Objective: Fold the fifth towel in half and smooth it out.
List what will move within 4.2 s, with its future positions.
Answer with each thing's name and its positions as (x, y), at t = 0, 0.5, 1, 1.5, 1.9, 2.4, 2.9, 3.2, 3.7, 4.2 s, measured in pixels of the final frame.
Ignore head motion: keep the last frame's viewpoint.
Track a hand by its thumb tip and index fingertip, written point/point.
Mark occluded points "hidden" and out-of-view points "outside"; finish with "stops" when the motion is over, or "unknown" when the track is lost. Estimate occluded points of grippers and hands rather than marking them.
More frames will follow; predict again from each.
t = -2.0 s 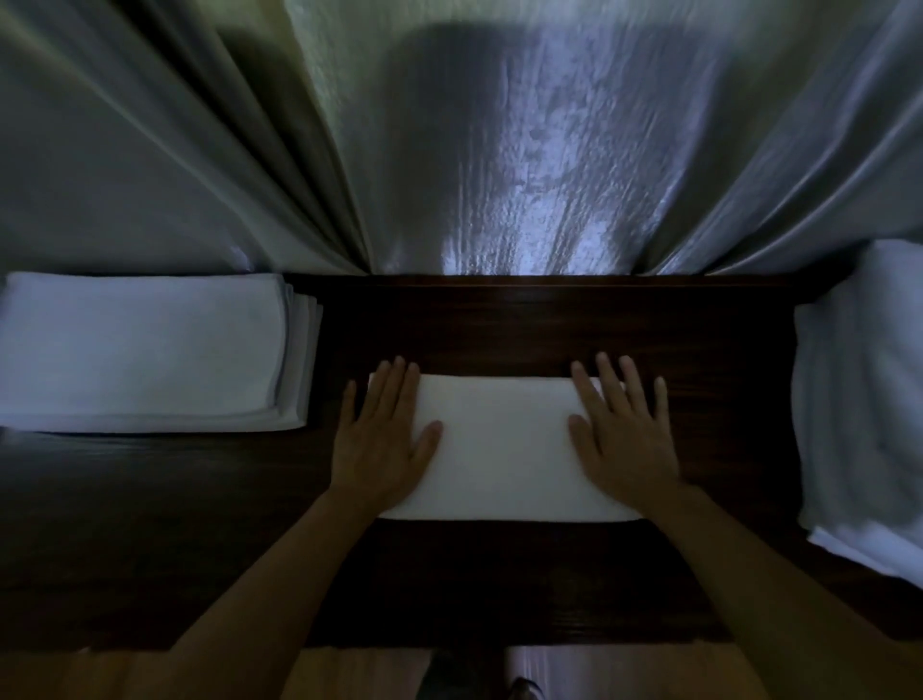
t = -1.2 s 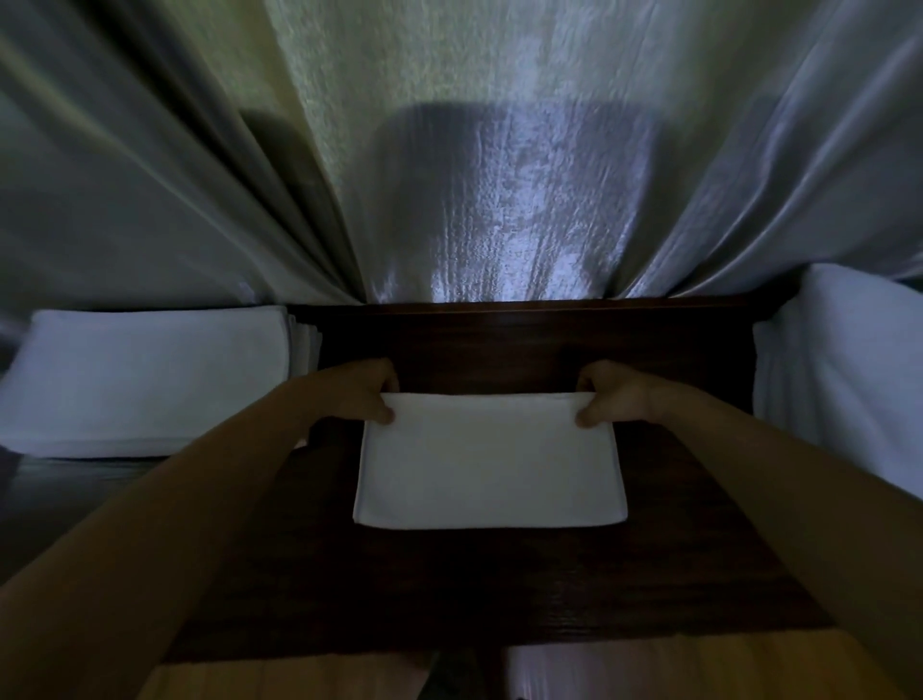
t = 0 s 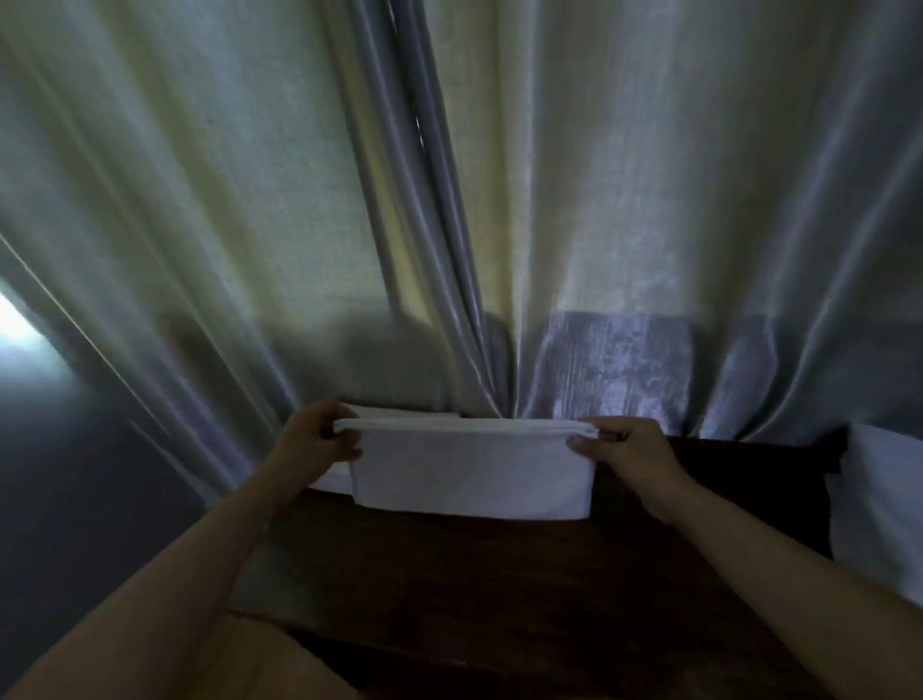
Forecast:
folded white towel: (472, 466) (359, 436) (381, 441) (379, 440) (377, 436) stops
left hand: (348, 449)/(349, 434) (274, 419)/(273, 410) (333, 400)/(330, 395) (332, 404)/(329, 416) (324, 392)/(323, 401) (325, 396)/(314, 404) (369, 437)/(367, 408) (360, 435)/(356, 405) (394, 464)/(407, 434) (418, 479)/(438, 448)
right hand: (570, 441)/(571, 425) (441, 426)/(442, 415) (448, 412)/(454, 413) (444, 407)/(445, 408) (450, 399)/(454, 412) (444, 408)/(461, 413) (379, 443)/(395, 412) (406, 442)/(420, 415) (419, 494)/(425, 457) (427, 477)/(428, 465)

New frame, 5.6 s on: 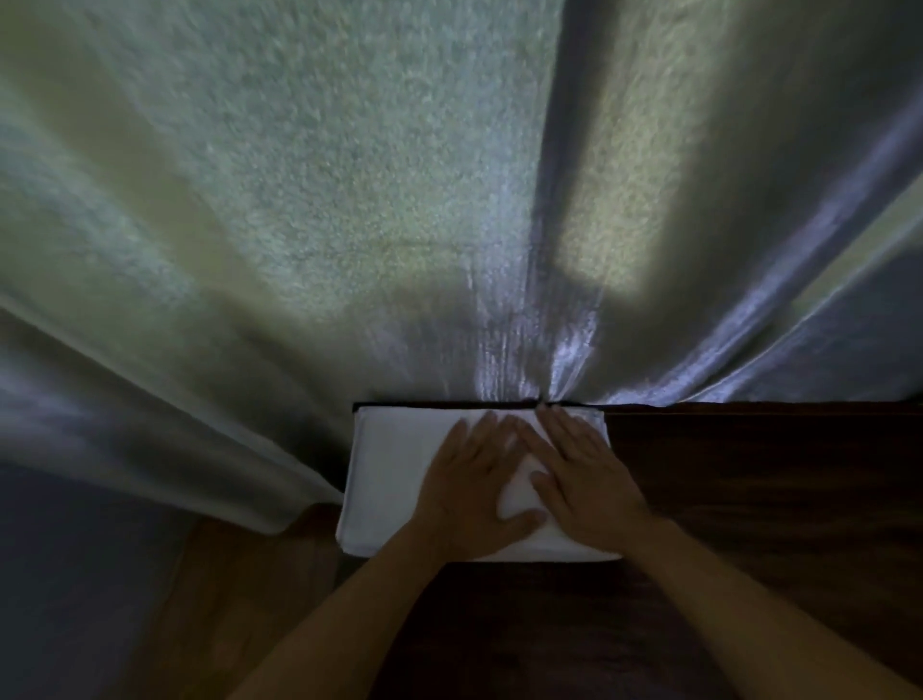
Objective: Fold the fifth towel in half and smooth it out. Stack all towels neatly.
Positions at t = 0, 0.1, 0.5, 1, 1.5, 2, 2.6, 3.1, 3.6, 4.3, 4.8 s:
folded white towel: (479, 478) (479, 478) (479, 478) (480, 477) (481, 478) (481, 477) (550, 499) outside outside outside outside
stack of folded white towels: (479, 488) (479, 488) (479, 488) (479, 488) (481, 489) (480, 490) (550, 527) outside outside outside outside
left hand: (539, 512)/(519, 433) (486, 482)/(459, 416) (385, 437)/(340, 453) (377, 412)/(346, 452) (385, 413)/(358, 455) (388, 424)/(359, 455) (441, 416)/(408, 445) outside/(818, 472) outside outside outside
right hand: (539, 468)/(531, 419) (534, 469)/(529, 417) (557, 450)/(617, 440) (556, 406)/(592, 438) (558, 409)/(591, 453) (555, 434)/(574, 458) (667, 452)/(683, 490) outside outside outside outside

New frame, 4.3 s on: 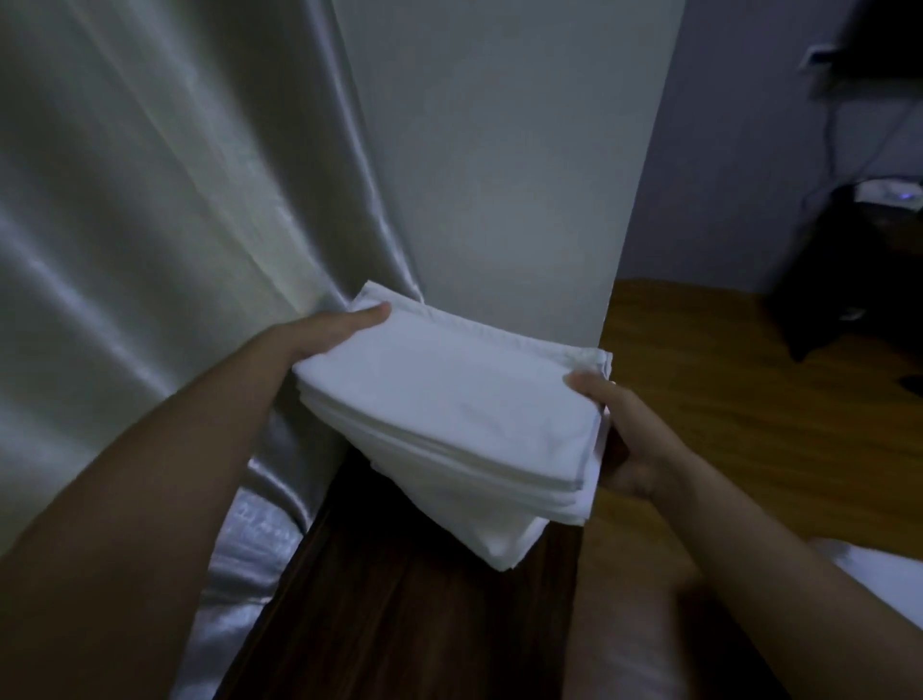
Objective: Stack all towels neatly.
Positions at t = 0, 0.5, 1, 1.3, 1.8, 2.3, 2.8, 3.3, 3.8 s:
folded white towel: (459, 384) (459, 411) (455, 417) (461, 425) (455, 426) (455, 426) (459, 435) (455, 418) (456, 421)
stack of folded white towels: (454, 408) (454, 426) (451, 430) (456, 439) (451, 440) (451, 440) (456, 449) (453, 433) (455, 436)
left hand: (393, 308)/(374, 348) (426, 325)/(406, 348) (427, 328)/(404, 340) (433, 354)/(399, 338) unknown
right hand: (561, 384)/(544, 396) (544, 420)/(548, 426) (537, 421)/(544, 424) (537, 431)/(534, 444) (412, 376)/(409, 361) (435, 395)/(433, 390) (417, 365)/(449, 356) (402, 361)/(423, 374) (396, 366)/(423, 364)

